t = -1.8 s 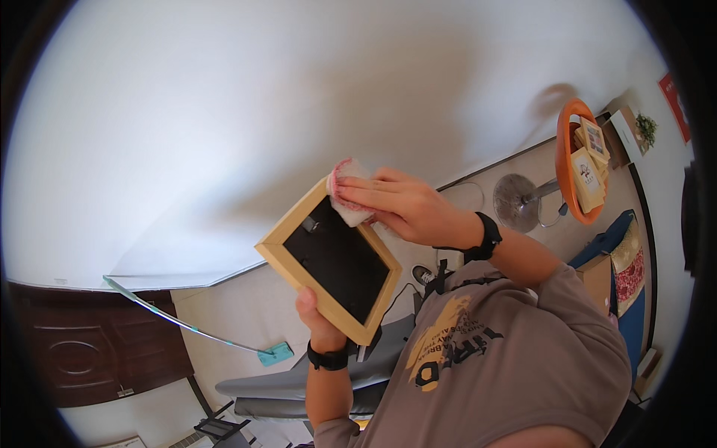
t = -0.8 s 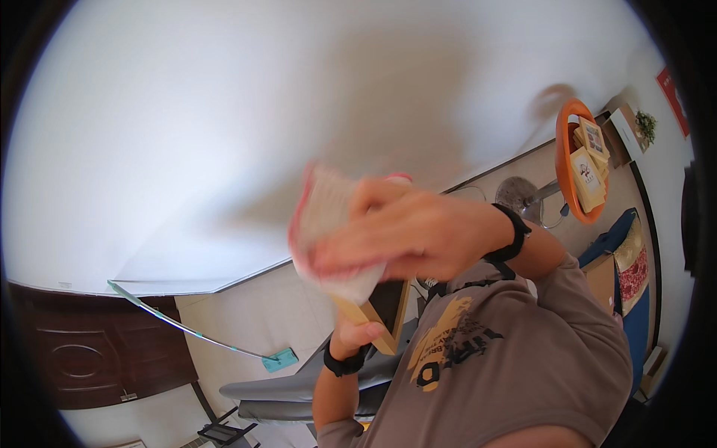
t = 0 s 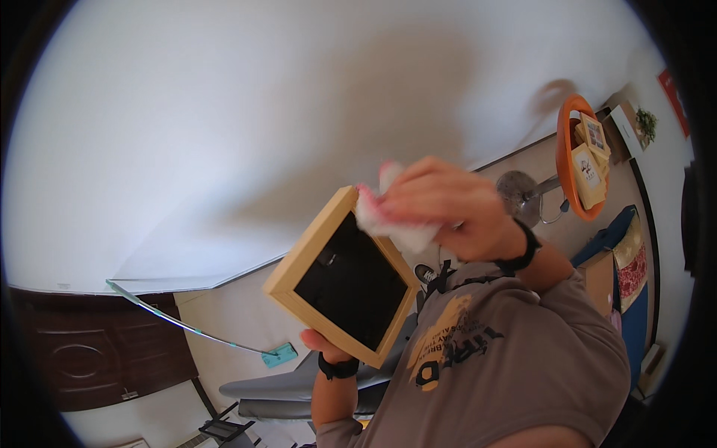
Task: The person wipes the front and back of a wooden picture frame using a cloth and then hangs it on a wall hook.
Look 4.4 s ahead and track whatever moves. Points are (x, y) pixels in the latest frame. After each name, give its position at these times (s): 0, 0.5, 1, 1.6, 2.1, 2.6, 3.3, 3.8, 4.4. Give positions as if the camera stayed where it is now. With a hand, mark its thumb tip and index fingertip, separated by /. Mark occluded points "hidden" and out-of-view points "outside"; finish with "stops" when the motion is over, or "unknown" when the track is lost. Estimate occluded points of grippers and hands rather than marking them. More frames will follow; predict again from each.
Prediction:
wooden picture frame: (347, 278) (325, 269) (327, 269) (323, 271) (323, 270) (313, 271) (314, 274) (328, 276) (316, 282)
white cloth with pink trim: (392, 213) (362, 253) (347, 256) (353, 266) (335, 256) (382, 263) (384, 259) (389, 235) (385, 246)
left hand: (297, 341)/(330, 268) (286, 302)/(316, 249) (284, 316)/(321, 252) (276, 310)/(305, 249) (268, 311)/(302, 249) (261, 305)/(298, 237) (268, 321)/(298, 247) (311, 318)/(347, 267) (289, 323)/(318, 285)
right hand: (408, 227)/(391, 206) (378, 288)/(352, 282) (368, 301)/(336, 294) (386, 281)/(351, 277) (362, 292)/(334, 297) (392, 326)/(376, 332) (401, 278)/(385, 285) (406, 272)/(385, 278) (401, 279)/(390, 282)

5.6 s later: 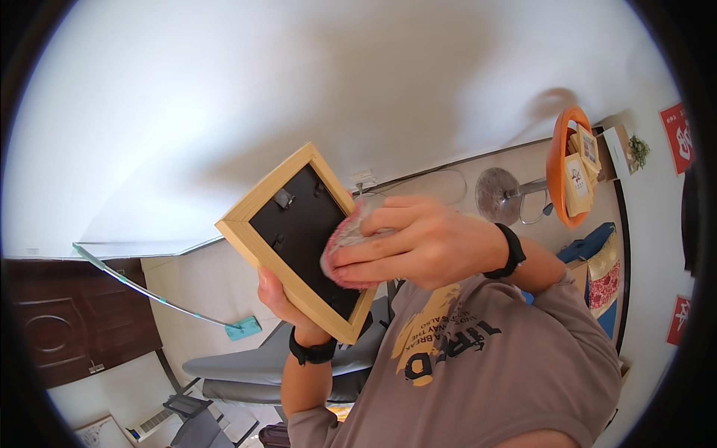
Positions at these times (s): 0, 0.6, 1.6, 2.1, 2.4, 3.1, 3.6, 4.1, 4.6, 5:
wooden picture frame: (305, 241) (322, 247) (314, 250) (308, 256) (309, 256) (318, 248) (321, 245) (310, 236) stops
white cloth with pink trim: (352, 242) (345, 182) (403, 191) (449, 154) (454, 148) (445, 151) (332, 226) (357, 286) (358, 203) (373, 225)
left hand: (251, 267)/(293, 211) (268, 279)/(294, 237) (233, 288)/(269, 232) (217, 279)/(301, 189) (215, 289)/(308, 181) (238, 290)/(307, 195) (260, 280)/(299, 210) (250, 275)/(304, 207) (241, 272)/(278, 215) (244, 267)/(278, 215)
right hand: (384, 266)/(354, 268) (364, 196)/(328, 190) (426, 181)/(384, 140) (487, 132)/(467, 80) (478, 120)/(464, 77) (445, 149)/(426, 104) (339, 253)/(317, 225) (379, 302)/(352, 295) (371, 224)/(352, 209) (380, 239)/(360, 230)

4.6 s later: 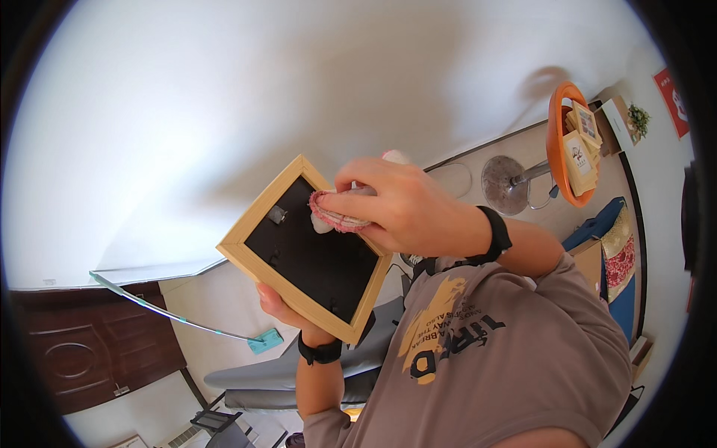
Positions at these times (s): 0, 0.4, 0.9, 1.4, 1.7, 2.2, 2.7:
wooden picture frame: (309, 250) (305, 249) (307, 249) (321, 254) (331, 255) (330, 250) (315, 246)
white cloth with pink trim: (343, 211) (362, 230) (406, 230) (326, 234) (359, 222) (373, 184) (467, 172)
left hand: (245, 284)/(276, 228) (247, 279)/(275, 228) (267, 285)/(289, 234) (301, 288)/(327, 221) (306, 301)/(331, 229) (290, 315)/(321, 234) (267, 260)/(286, 220)
right hand: (358, 229)/(338, 217) (370, 242)/(349, 235) (387, 267)/(376, 269) (338, 243)/(314, 226) (368, 221)/(341, 196) (372, 191)/(356, 162) (423, 228)/(398, 197)

